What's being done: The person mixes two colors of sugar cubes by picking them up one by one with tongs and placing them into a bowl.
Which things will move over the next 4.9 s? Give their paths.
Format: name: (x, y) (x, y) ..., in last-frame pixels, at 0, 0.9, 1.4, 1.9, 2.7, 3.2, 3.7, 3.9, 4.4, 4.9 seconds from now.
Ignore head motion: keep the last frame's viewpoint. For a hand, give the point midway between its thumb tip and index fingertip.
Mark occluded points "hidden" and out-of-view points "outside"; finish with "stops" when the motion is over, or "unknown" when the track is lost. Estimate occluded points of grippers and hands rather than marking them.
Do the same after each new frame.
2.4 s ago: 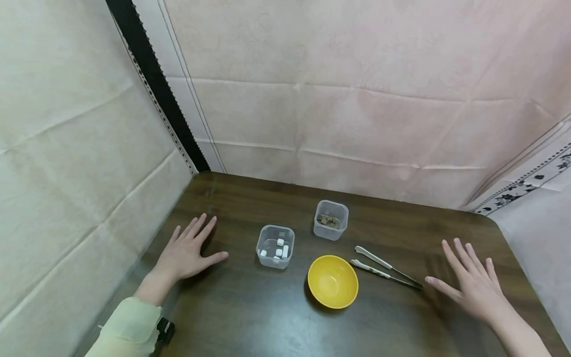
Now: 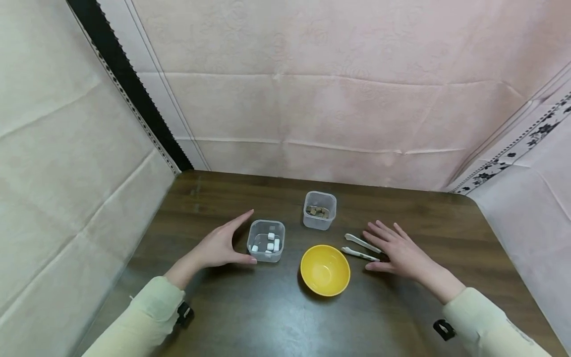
metal tongs with white tips: (371, 254) (371, 254) (371, 252) (370, 251) (369, 244) (368, 237) (366, 237) (365, 233) stops
right hand: (362, 250) (361, 249) (362, 249) (363, 251) (359, 243) (358, 235) (357, 232) (357, 230) stops

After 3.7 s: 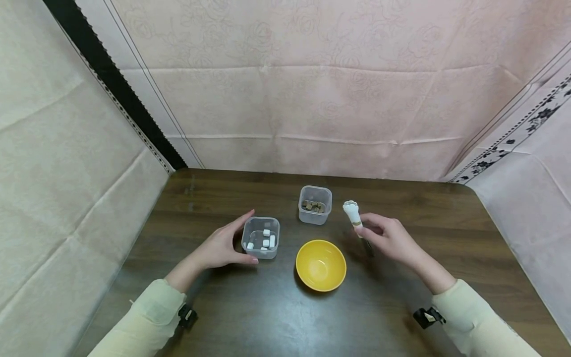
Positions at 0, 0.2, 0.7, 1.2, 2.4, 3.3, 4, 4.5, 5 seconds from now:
metal tongs with white tips: (360, 232) (359, 228) (362, 229) (364, 228) (360, 219) (337, 213) (320, 213) (302, 217) (287, 218)
right hand: (353, 227) (352, 225) (354, 222) (353, 221) (344, 218) (323, 219) (310, 221) (293, 226) (286, 225)

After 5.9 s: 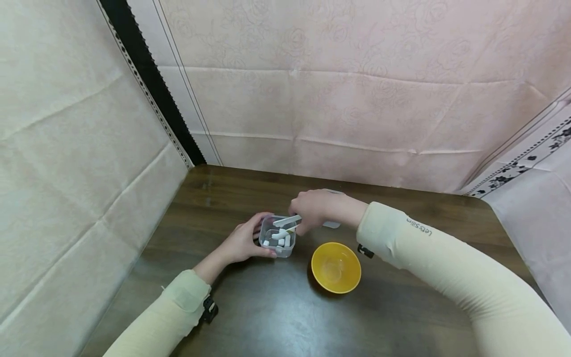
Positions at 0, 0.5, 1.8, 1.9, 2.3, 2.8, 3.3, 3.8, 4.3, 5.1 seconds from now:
metal tongs with white tips: (295, 222) (295, 223) (292, 226) (292, 226) (290, 227) (285, 228) (284, 229) (282, 231) (282, 231) (298, 220)
white sugar cube: (266, 243) (266, 243) (266, 243) (266, 243) (266, 243) (266, 243) (266, 243) (266, 243) (266, 243) (275, 233)
right hand: (293, 226) (293, 227) (292, 230) (292, 230) (290, 231) (287, 230) (285, 230) (281, 230) (281, 231) (299, 223)

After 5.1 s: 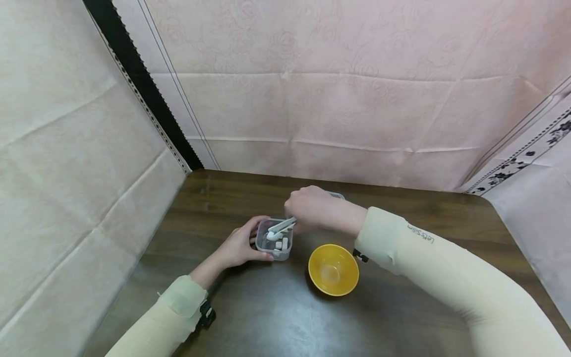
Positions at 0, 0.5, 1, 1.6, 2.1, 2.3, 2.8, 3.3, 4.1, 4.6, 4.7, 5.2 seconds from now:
metal tongs with white tips: (293, 222) (309, 218) (329, 222) (351, 234) (358, 247) (359, 251) (357, 258) (351, 259) (350, 257) (343, 231) (338, 228) (314, 224)
white sugar cube: (270, 236) (278, 232) (296, 232) (317, 242) (324, 255) (325, 259) (326, 265) (322, 267) (334, 271) stops
right hand: (294, 226) (311, 223) (334, 226) (357, 240) (363, 253) (363, 257) (362, 262) (355, 262) (351, 261) (347, 236) (343, 232) (321, 228)

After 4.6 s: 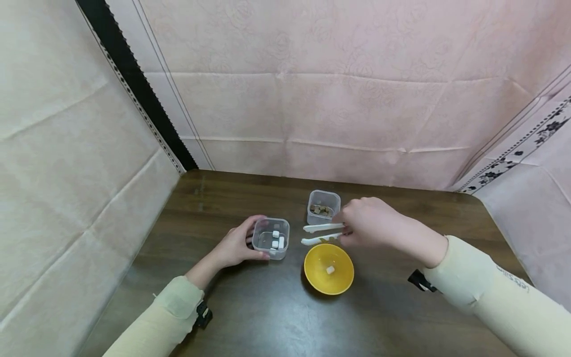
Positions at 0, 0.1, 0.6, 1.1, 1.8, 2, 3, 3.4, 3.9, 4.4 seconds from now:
metal tongs with white tips: (338, 230) (333, 227) (310, 224) (296, 223) (282, 228) (281, 229) (281, 230) (280, 233) (281, 230) (288, 223)
right hand: (342, 235) (339, 231) (316, 227) (299, 225) (287, 224) (284, 223) (283, 227) (282, 228) (283, 228) (293, 223)

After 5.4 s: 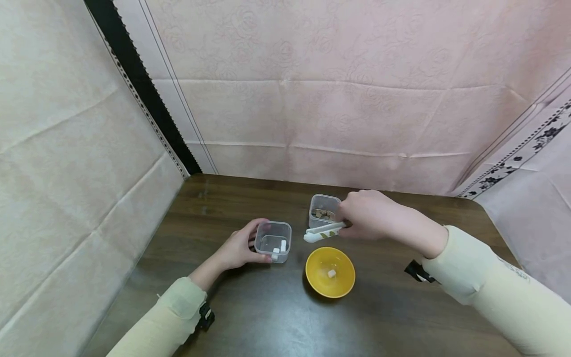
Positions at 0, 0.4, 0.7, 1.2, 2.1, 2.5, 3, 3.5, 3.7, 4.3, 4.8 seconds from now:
metal tongs with white tips: (337, 228) (351, 242) (351, 251) (345, 256) (346, 255) (345, 244) (325, 233) (305, 225) (301, 225) (292, 229) (286, 233)
white sugar cube: (309, 236) (322, 250) (323, 260) (319, 266) (321, 274) stops
right hand: (343, 233) (354, 248) (354, 257) (349, 260) (349, 260) (349, 248) (330, 238) (312, 229) (309, 228) (300, 231) (295, 231)

